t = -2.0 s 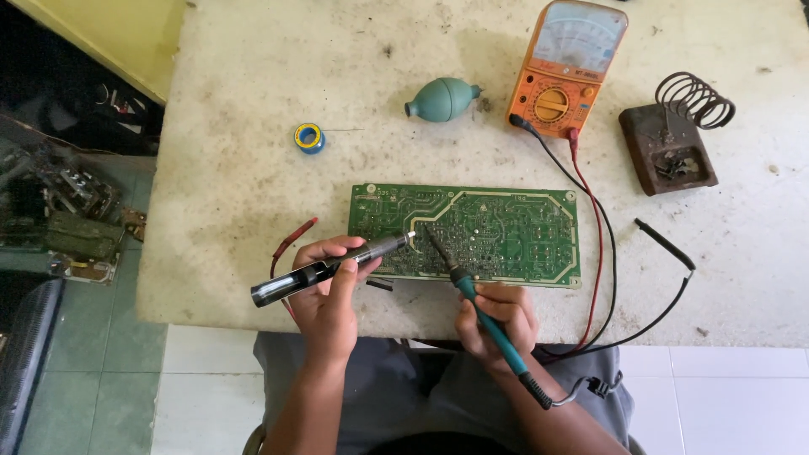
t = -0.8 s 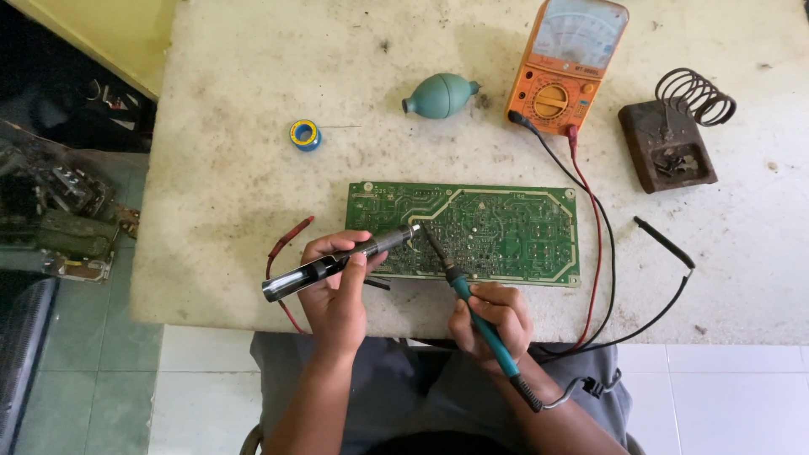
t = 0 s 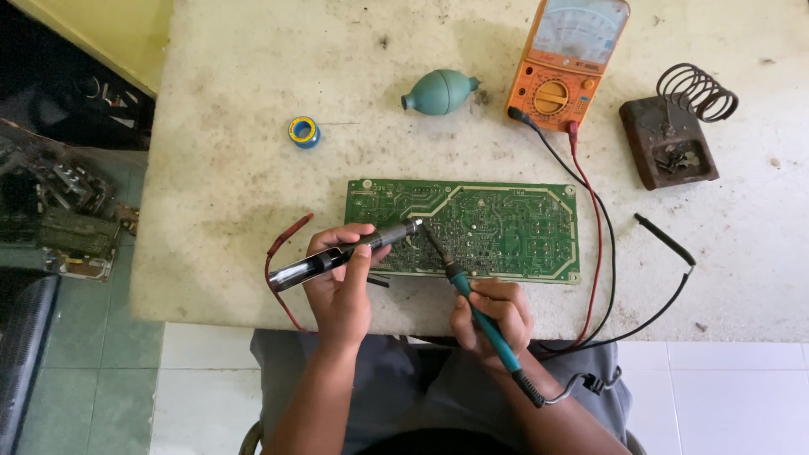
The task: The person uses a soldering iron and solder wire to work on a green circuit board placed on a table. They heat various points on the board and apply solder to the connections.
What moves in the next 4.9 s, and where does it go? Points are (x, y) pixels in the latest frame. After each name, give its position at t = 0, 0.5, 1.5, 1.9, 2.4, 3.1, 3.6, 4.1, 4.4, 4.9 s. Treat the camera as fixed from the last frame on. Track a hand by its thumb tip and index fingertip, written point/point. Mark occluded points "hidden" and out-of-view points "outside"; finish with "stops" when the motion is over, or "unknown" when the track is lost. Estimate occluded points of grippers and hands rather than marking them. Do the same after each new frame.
teal soldering iron: (480, 312) (485, 314) (571, 315) (642, 228) (627, 228) (629, 227) (626, 232) (621, 238) stops
black desoldering pump: (345, 253) (303, 296) (346, 310) (348, 309) (355, 316) (362, 319) (357, 310) (336, 314) (352, 283) (416, 223)
left hand: (362, 244)/(352, 244) (331, 288)/(319, 279) (376, 307)/(373, 301) (374, 306)/(370, 299) (336, 345)/(376, 322) (345, 336)/(369, 307) (353, 315)/(359, 299) (358, 312)/(356, 305) (365, 280)/(360, 278) (428, 217)/(420, 218)
right hand: (458, 296)/(470, 299) (464, 301)/(478, 305) (557, 294)/(566, 303) (633, 223)/(643, 221) (621, 224)/(629, 223) (626, 225)/(631, 223) (625, 232)/(628, 232) (614, 235)/(619, 239) (608, 235)/(615, 238) (606, 236)/(616, 236)

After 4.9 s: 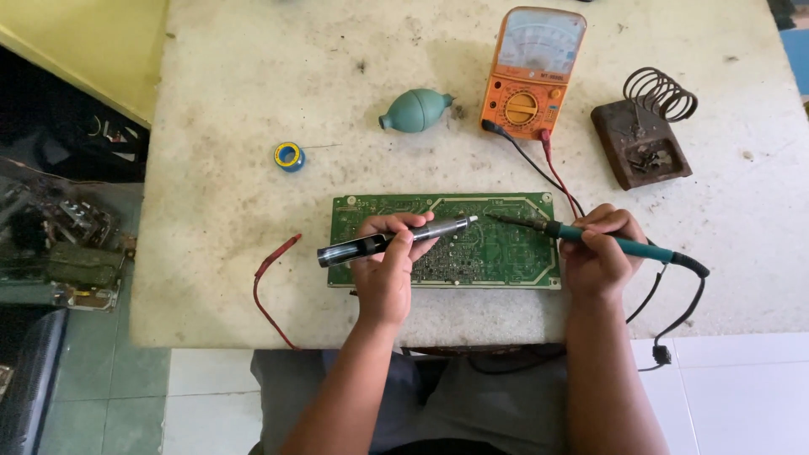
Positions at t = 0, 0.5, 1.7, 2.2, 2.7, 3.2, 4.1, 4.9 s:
black desoldering pump: (397, 238) (408, 232) (312, 341) (349, 349) (340, 339) (334, 336) (360, 270) (396, 245)
left hand: (407, 231)/(400, 232) (421, 224)/(414, 225) (321, 340)/(338, 343) (332, 374)/(373, 354) (347, 338)/(345, 328) (357, 332)/(362, 327) (360, 264)/(363, 261) (399, 235)/(397, 236)
right hand: (585, 239)/(594, 238) (584, 239)/(593, 237) (594, 237)/(598, 239) (595, 238)/(598, 237) (598, 237)/(600, 238) (586, 235)/(585, 229) (601, 250)/(597, 245) (594, 252)/(599, 244)

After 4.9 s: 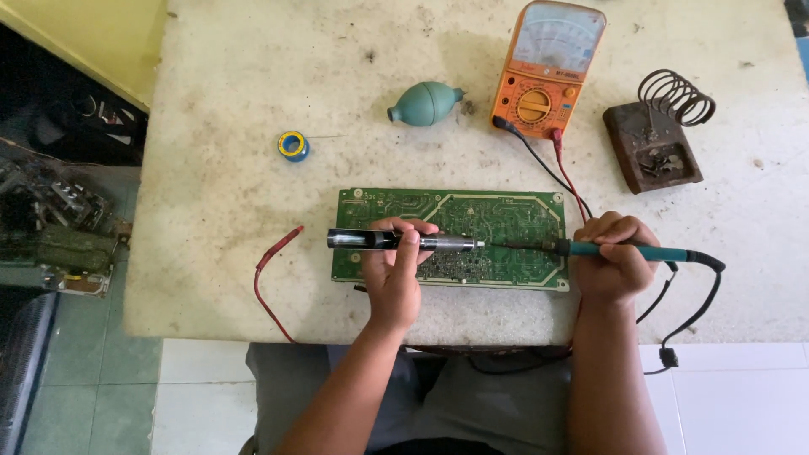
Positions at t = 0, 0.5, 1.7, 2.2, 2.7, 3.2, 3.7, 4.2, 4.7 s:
teal soldering iron: (609, 252) (609, 251) (610, 249) (610, 248) (614, 247) (604, 232) (577, 241) stops
black desoldering pump: (404, 241) (399, 240) (372, 338) (380, 335) (370, 332) (349, 350) (340, 293) (379, 254) (375, 255)
left hand: (408, 231)/(406, 232) (410, 230)/(409, 232) (371, 355)/(388, 349) (385, 344)/(373, 322) (390, 339)/(383, 327) (384, 348)/(374, 338) (353, 297)/(362, 285) (390, 249)/(395, 245) (392, 247)/(397, 246)
right hand: (605, 255)/(610, 247) (605, 255)/(609, 247) (612, 252)/(610, 243) (613, 251)/(610, 243) (617, 252)/(613, 243) (604, 236)/(601, 224) (570, 243)/(580, 237) (559, 248)/(575, 241) (560, 248)/(572, 241)

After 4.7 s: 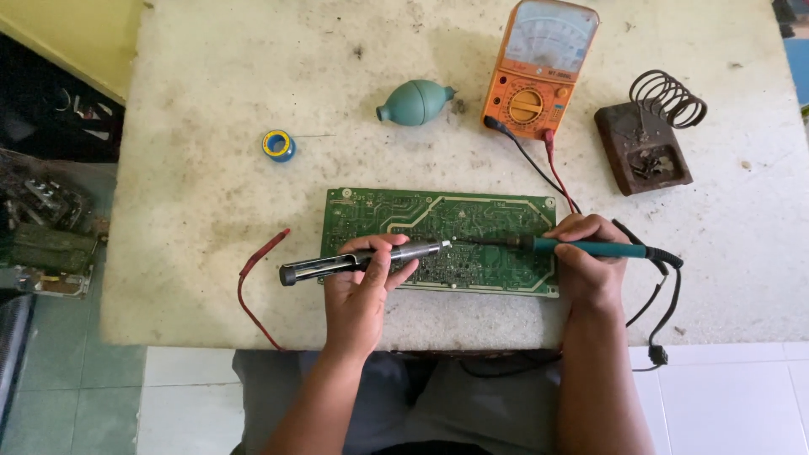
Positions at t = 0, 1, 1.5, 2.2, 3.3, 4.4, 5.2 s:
teal soldering iron: (568, 248) (616, 263) (797, 217) (728, 138) (699, 131) (699, 131) (739, 128)
black desoldering pump: (364, 259) (354, 338) (348, 342) (340, 354) (342, 349) (361, 159) (368, 142)
left hand: (381, 251)/(387, 249) (372, 336)/(378, 323) (378, 334)/(383, 324) (381, 336)/(386, 327) (381, 334)/(387, 324) (371, 161)/(389, 136) (296, 152)/(288, 139)
right hand: (551, 250)/(564, 243) (622, 260)/(628, 270) (797, 240)/outside (719, 133)/(729, 129) (643, 167)/(660, 145) (655, 154)/(679, 143) (746, 130)/(739, 121)

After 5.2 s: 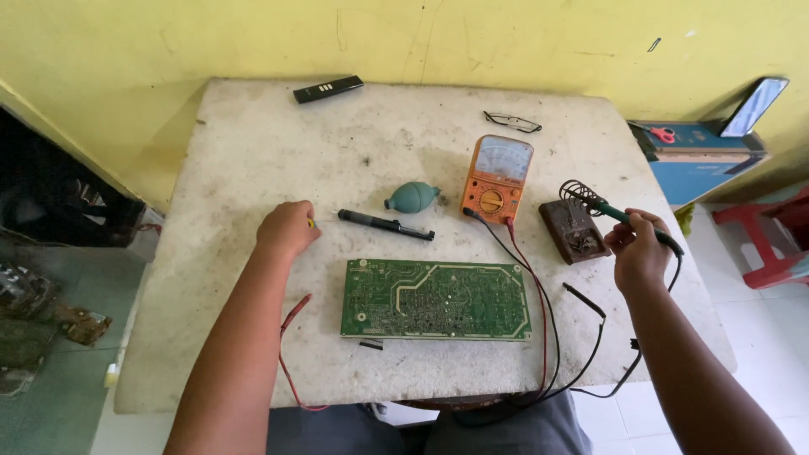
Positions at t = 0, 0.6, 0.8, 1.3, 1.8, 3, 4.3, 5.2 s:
teal soldering iron: (628, 219) (703, 259) (721, 289) (605, 353) (604, 358) (522, 327) (490, 357) (486, 362)
blue and yellow solder wire spool: (310, 222) (219, 242) (206, 291) (342, 374) (415, 434) (358, 390) (377, 342) (382, 340)
left hand: (317, 234)/(310, 224) (214, 231)/(221, 221) (194, 280)/(204, 281) (320, 323)/(348, 350) (416, 403)/(418, 415) (346, 360)/(353, 369) (380, 346)/(380, 334) (390, 341)/(387, 330)
right hand: (633, 220)/(628, 215) (719, 279)/(710, 258) (741, 305)/(740, 301) (631, 361)/(623, 350) (628, 373)/(624, 362) (517, 324)/(524, 328) (487, 361)/(487, 355) (483, 363)/(482, 360)

